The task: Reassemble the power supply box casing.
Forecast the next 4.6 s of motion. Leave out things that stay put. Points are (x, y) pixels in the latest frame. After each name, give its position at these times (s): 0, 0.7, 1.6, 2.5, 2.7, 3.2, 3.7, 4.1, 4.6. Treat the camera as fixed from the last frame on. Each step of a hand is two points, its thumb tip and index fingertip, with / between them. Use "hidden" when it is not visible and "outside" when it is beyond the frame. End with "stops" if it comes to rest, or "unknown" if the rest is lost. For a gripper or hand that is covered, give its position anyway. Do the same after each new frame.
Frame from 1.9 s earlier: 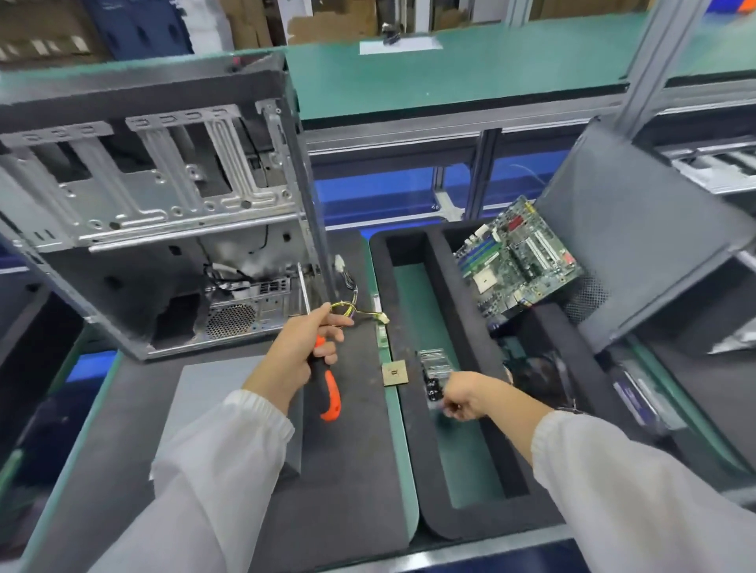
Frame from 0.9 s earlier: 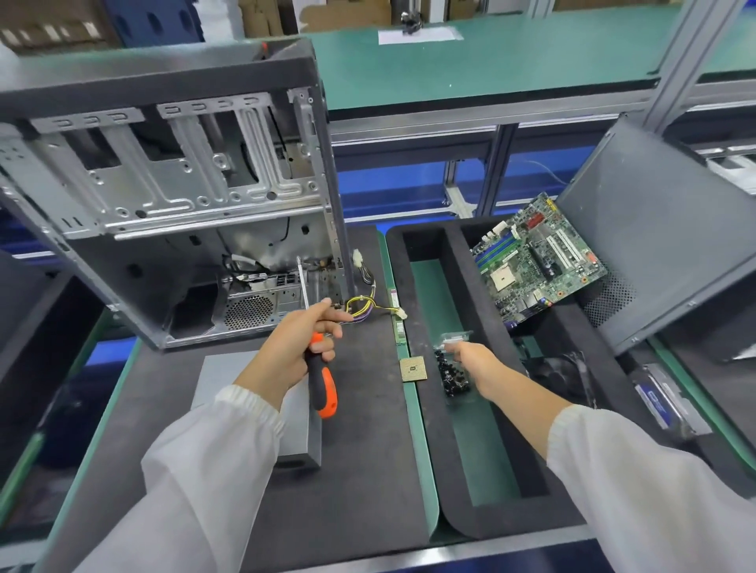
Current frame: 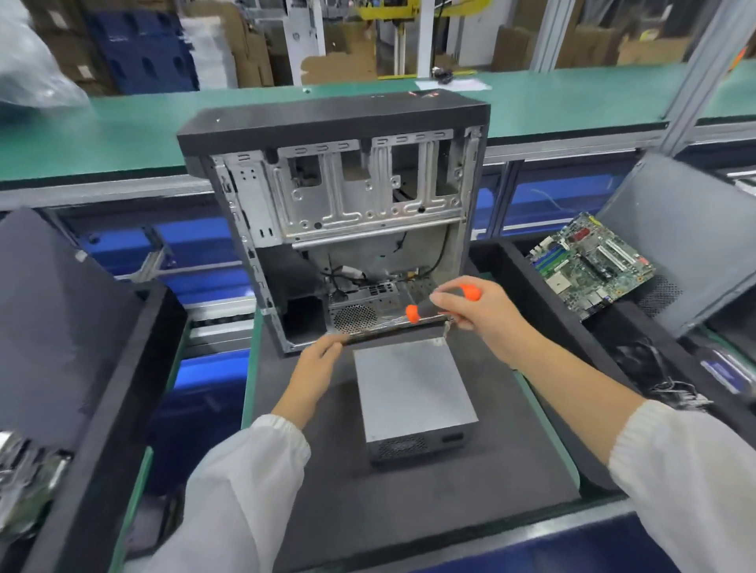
orange and black screwdriver: (428, 310) (371, 290) (352, 288) (361, 291) stops
left hand: (338, 343)/(352, 337) (365, 361)/(365, 345) (363, 317)/(369, 306) (364, 311)/(374, 309) (365, 310)/(375, 308) (367, 307)/(376, 310) stops
right hand: (431, 297)/(436, 296) (356, 254)/(370, 258) (326, 275)/(341, 264) (328, 273)/(374, 264) (359, 283)/(337, 275) (324, 278)/(368, 251) (355, 274)/(337, 264) (351, 284)/(333, 264) (326, 272)/(366, 255)

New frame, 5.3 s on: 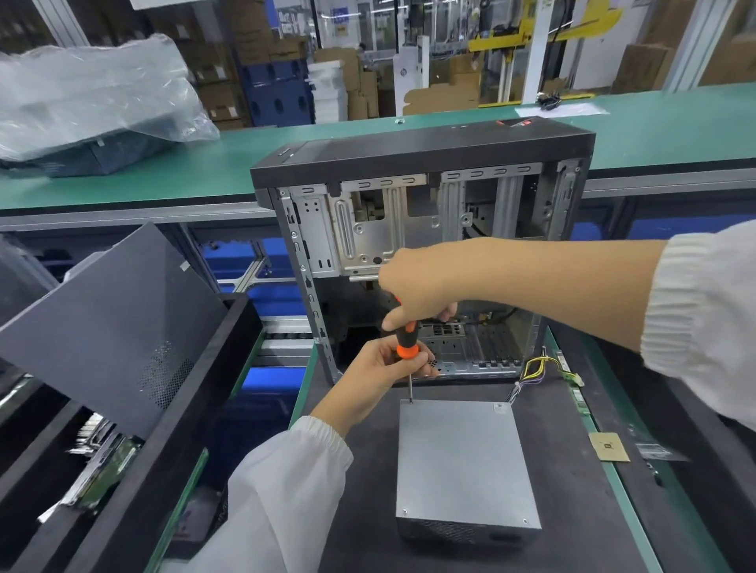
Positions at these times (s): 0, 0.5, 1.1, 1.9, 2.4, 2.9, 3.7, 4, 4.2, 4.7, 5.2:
orange and black screwdriver: (406, 339) (418, 306) (534, 323) (524, 334) (518, 343) (515, 344) (513, 338) (518, 341) (527, 341) (519, 341) (520, 341)
left hand: (427, 358)/(432, 356) (408, 392)/(412, 379) (466, 367)/(489, 379) (500, 395)/(505, 390) (509, 388)/(519, 378) (519, 367)/(528, 364) (520, 367)/(522, 369) (521, 367)/(529, 363) (529, 363)/(538, 361) (522, 366)/(528, 363) (525, 356)/(522, 360)
right hand: (383, 323)/(418, 309) (413, 284)/(415, 274) (526, 296)/(537, 288) (512, 309)/(526, 301) (507, 327)/(502, 320) (502, 317)/(513, 311) (523, 319)/(500, 300) (518, 313)/(517, 306) (498, 330)/(532, 298) (512, 316)/(527, 303) (497, 332)/(496, 289)

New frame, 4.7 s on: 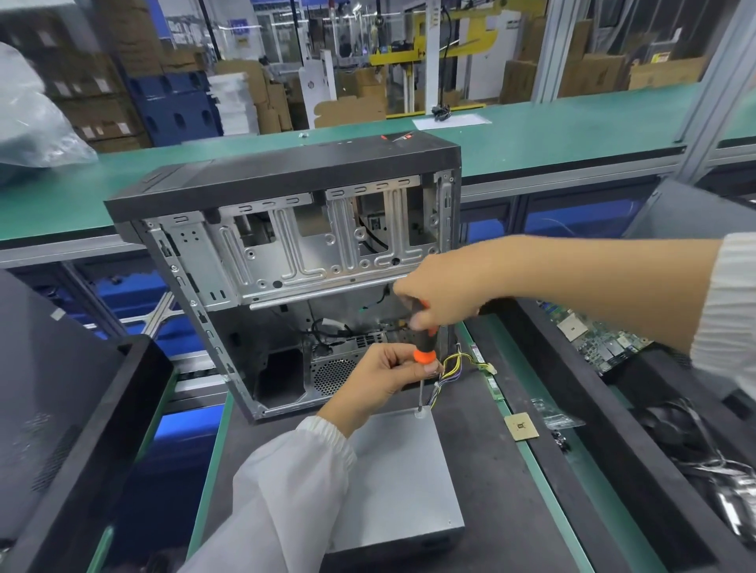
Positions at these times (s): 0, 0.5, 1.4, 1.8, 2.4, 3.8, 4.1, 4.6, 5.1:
orange and black screwdriver: (424, 346) (423, 347) (426, 314) (466, 352) (473, 459) (472, 469) (461, 464) (465, 467) (475, 474)
left hand: (432, 369)/(438, 365) (432, 360)/(431, 364) (419, 398)/(417, 399) (399, 414)/(421, 423) (445, 524)/(454, 508) (468, 498)/(473, 507) (480, 498)/(476, 496) (481, 495)/(464, 486) (475, 487)/(478, 496)
right hand: (411, 324)/(425, 309) (396, 344)/(395, 299) (416, 289)/(426, 284) (458, 324)/(472, 322) (457, 431)/(471, 420) (425, 452)/(494, 424) (454, 501)/(424, 430) (425, 438)/(481, 414) (466, 495)/(423, 414)

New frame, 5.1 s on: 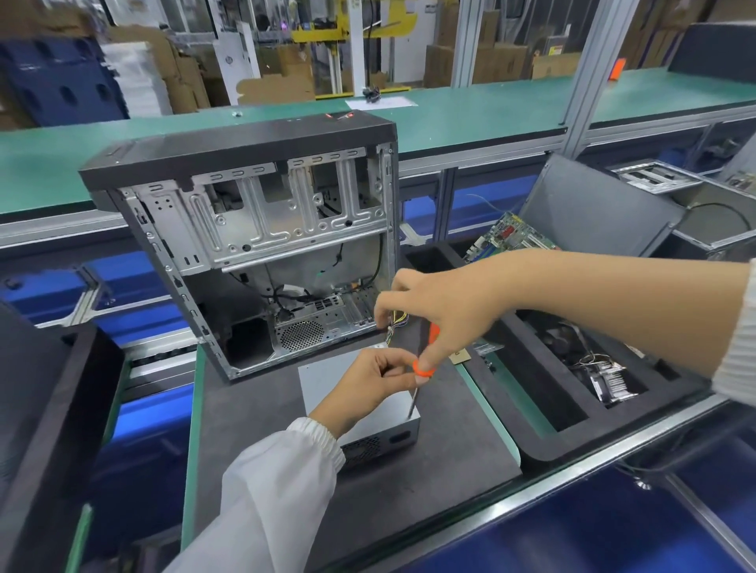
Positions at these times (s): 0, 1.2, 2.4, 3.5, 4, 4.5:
orange and black screwdriver: (425, 360) (422, 339) (427, 342) (431, 340) (333, 374) (313, 385)
left hand: (426, 377)/(428, 377) (410, 383)/(416, 372) (407, 418)/(412, 413) (407, 399)/(398, 409) (299, 419)/(308, 423) (311, 450)/(317, 442)
right hand: (420, 365)/(386, 324) (430, 316)/(407, 315) (417, 318)/(415, 309) (418, 317)/(421, 309) (321, 354)/(324, 347) (300, 363)/(304, 358)

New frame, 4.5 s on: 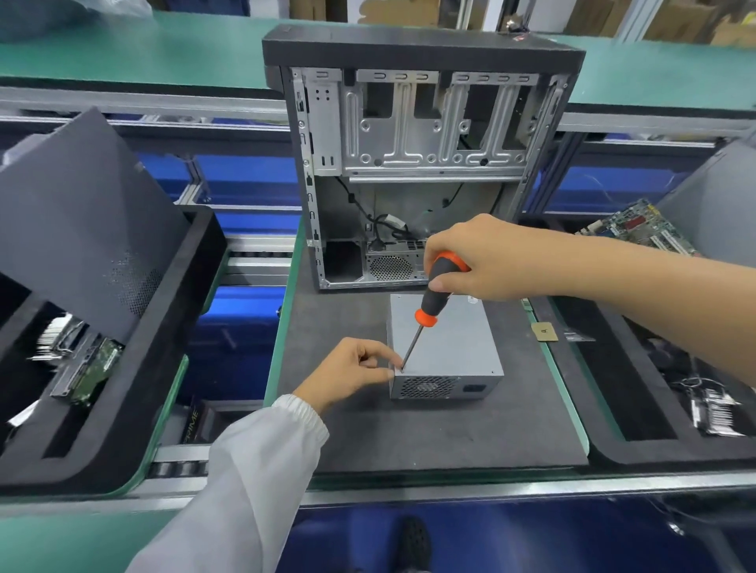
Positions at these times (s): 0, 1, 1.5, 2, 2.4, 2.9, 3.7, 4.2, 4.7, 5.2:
orange and black screwdriver: (431, 306) (416, 316) (414, 313) (419, 317) (408, 306) (419, 317) (423, 310) (419, 304) (424, 312) (428, 311)
left hand: (394, 369)/(401, 364) (416, 343)/(426, 332) (419, 336)/(427, 339) (424, 335)/(432, 338) (421, 332)/(428, 335) (430, 334)/(433, 339) (432, 330)/(434, 338) (432, 328)/(436, 336) (433, 331)/(440, 334) (434, 331)/(437, 340)
right hand: (426, 281)/(428, 278) (416, 298)/(402, 294) (405, 293)/(403, 281) (394, 287)/(428, 275) (395, 318)/(394, 266) (409, 281)/(417, 268) (423, 276)/(416, 268) (420, 312)/(404, 256) (396, 290)/(456, 270) (428, 284)/(428, 269)

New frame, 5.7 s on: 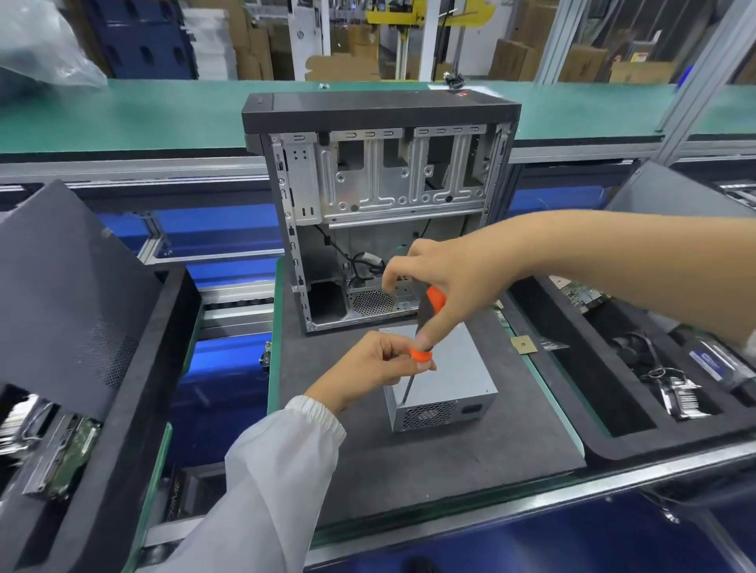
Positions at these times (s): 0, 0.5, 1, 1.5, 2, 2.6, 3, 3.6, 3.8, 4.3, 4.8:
orange and black screwdriver: (424, 340) (421, 343) (440, 310) (455, 297) (486, 336) (502, 340) (505, 342) (509, 341) (507, 340) (522, 354) (528, 338)
gray metal power supply box: (438, 376) (438, 376) (438, 376) (438, 376) (438, 369) (473, 376) (477, 381) (478, 376) (475, 382) (469, 382) (470, 369)
left hand: (432, 361)/(438, 361) (428, 360)/(434, 364) (389, 363)/(393, 387) (356, 372)/(362, 365) (386, 353)/(388, 384) (416, 346)/(416, 377) (419, 355)/(422, 381) (421, 351)/(426, 380) (414, 363)/(414, 391) (405, 354)/(420, 379) (407, 346)/(416, 379)
right hand: (413, 344)/(394, 292) (401, 330)/(436, 305) (430, 278)/(464, 290) (473, 304)/(464, 305) (469, 347)/(489, 349) (495, 352)/(516, 356) (514, 357)/(525, 361) (514, 358)/(518, 357) (514, 354)/(516, 357) (508, 364)/(513, 376) (519, 347)/(523, 358)

